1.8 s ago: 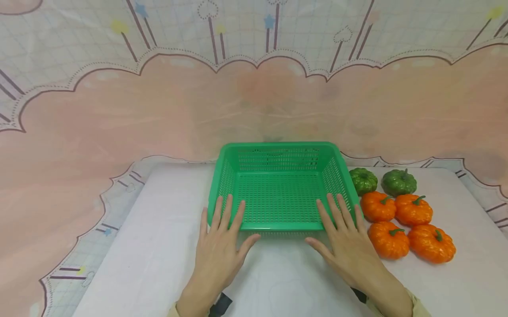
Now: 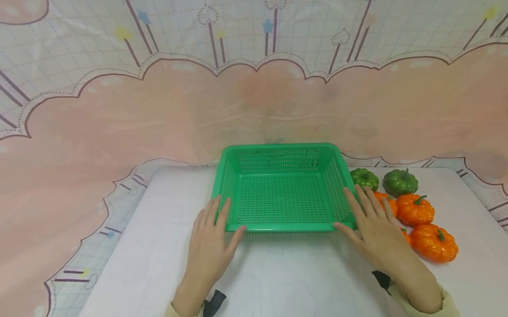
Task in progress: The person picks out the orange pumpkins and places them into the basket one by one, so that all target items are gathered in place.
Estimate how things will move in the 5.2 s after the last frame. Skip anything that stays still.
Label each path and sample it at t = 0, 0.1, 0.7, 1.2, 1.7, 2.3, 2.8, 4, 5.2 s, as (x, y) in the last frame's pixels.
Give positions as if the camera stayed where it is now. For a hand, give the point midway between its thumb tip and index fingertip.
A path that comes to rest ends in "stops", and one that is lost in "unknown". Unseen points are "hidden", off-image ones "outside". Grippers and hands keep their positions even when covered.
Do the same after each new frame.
orange pumpkin: (406, 237) (406, 237) (406, 237) (406, 237) (406, 237) (406, 237) (406, 237) (385, 236) (383, 220)
left hand: (232, 212) (230, 211) (225, 204) (221, 199) (218, 195) (213, 191) stops
right hand: (335, 205) (338, 206) (350, 209) (357, 213) (365, 218) (367, 229) (367, 237) (366, 240) (367, 222)

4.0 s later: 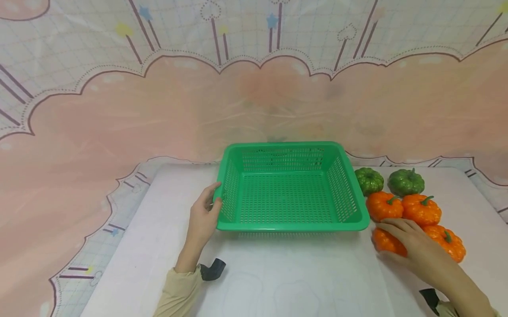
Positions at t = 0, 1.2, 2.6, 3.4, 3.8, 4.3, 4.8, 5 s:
orange pumpkin: (393, 241) (392, 225) (394, 203) (384, 193) (374, 190) (358, 189) (342, 185) (337, 183)
right hand: (371, 241) (371, 223) (363, 200) (350, 190) (341, 188) (330, 188) (319, 184) (316, 183)

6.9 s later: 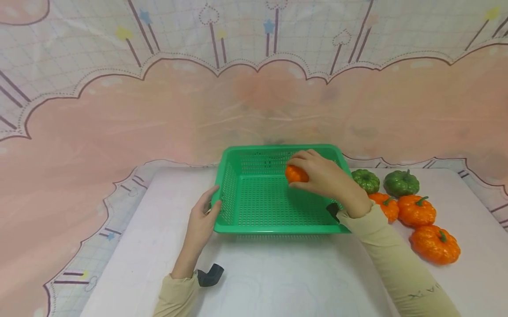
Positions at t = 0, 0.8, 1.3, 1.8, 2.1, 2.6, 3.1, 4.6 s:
orange pumpkin: (299, 173) (285, 173) (280, 174) (276, 176) (275, 177) (273, 179) stops
right hand: (282, 177) (269, 177) (265, 177) (261, 176) (260, 176) stops

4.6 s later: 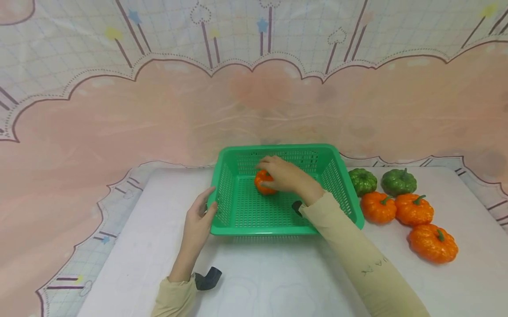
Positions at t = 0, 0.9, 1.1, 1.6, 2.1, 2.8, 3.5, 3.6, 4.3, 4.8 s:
right hand: (253, 176) (259, 177) (260, 178) (265, 178) (273, 178) (286, 182) (298, 183) (299, 184) (314, 185) (321, 185)

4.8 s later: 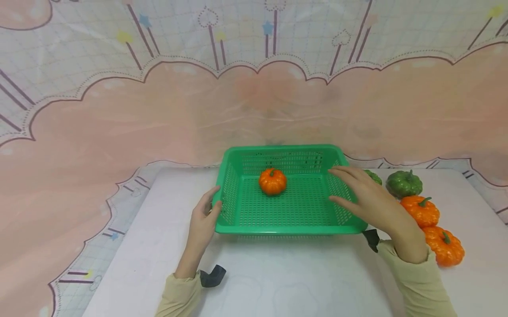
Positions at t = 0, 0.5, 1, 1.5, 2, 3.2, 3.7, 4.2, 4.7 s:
right hand: (324, 185) (333, 186) (342, 189) (350, 191) (361, 193) (371, 207) (368, 206) stops

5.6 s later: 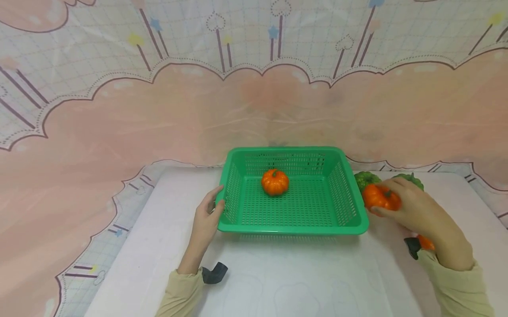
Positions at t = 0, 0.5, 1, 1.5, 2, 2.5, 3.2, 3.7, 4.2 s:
orange pumpkin: (382, 199) (381, 195) (382, 192) (377, 189) (369, 185) (355, 182) (341, 180) (334, 180) (330, 179)
right hand: (367, 200) (367, 196) (367, 193) (362, 189) (352, 186) (341, 183) (327, 182) (320, 182) (318, 181)

